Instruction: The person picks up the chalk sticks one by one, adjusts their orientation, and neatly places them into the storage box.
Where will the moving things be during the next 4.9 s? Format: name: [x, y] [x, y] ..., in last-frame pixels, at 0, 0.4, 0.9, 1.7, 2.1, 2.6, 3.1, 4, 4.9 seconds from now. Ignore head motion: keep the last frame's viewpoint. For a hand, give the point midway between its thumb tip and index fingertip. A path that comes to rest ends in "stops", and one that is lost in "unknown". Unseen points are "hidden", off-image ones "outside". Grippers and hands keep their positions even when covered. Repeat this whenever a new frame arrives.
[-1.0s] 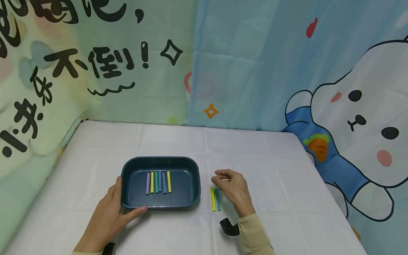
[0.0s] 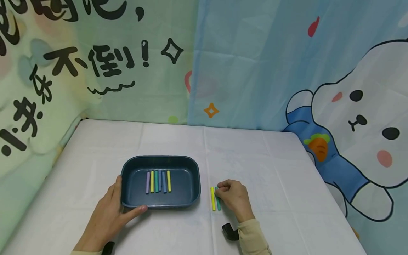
green chalk stick: [218, 199] [219, 199] [219, 195] [207, 182] [197, 179] [189, 177] [179, 174] [173, 176] [172, 181]
right hand: [230, 185] [231, 185] [232, 181] [220, 168] [212, 166] [204, 163] [196, 162] [190, 164] [188, 168]

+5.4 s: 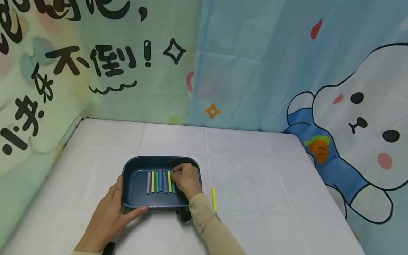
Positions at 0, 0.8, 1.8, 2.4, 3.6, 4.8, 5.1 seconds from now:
yellow chalk stick: [214, 199] [214, 199] [214, 199] [215, 201] [210, 183] [180, 177] [178, 180]
right hand: [188, 170] [195, 164] [226, 177] [227, 185] [222, 169] [194, 164] [192, 167]

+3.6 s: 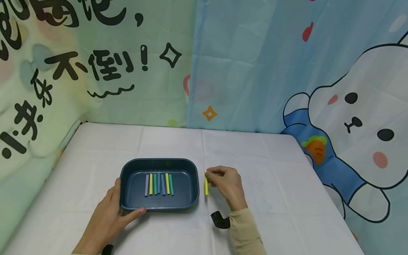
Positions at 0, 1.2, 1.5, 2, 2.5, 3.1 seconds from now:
yellow chalk stick: [207, 184] [177, 179] [175, 182] [175, 185] [174, 188] [174, 184]
right hand: [219, 170] [191, 165] [190, 168] [189, 172] [188, 167] [222, 152]

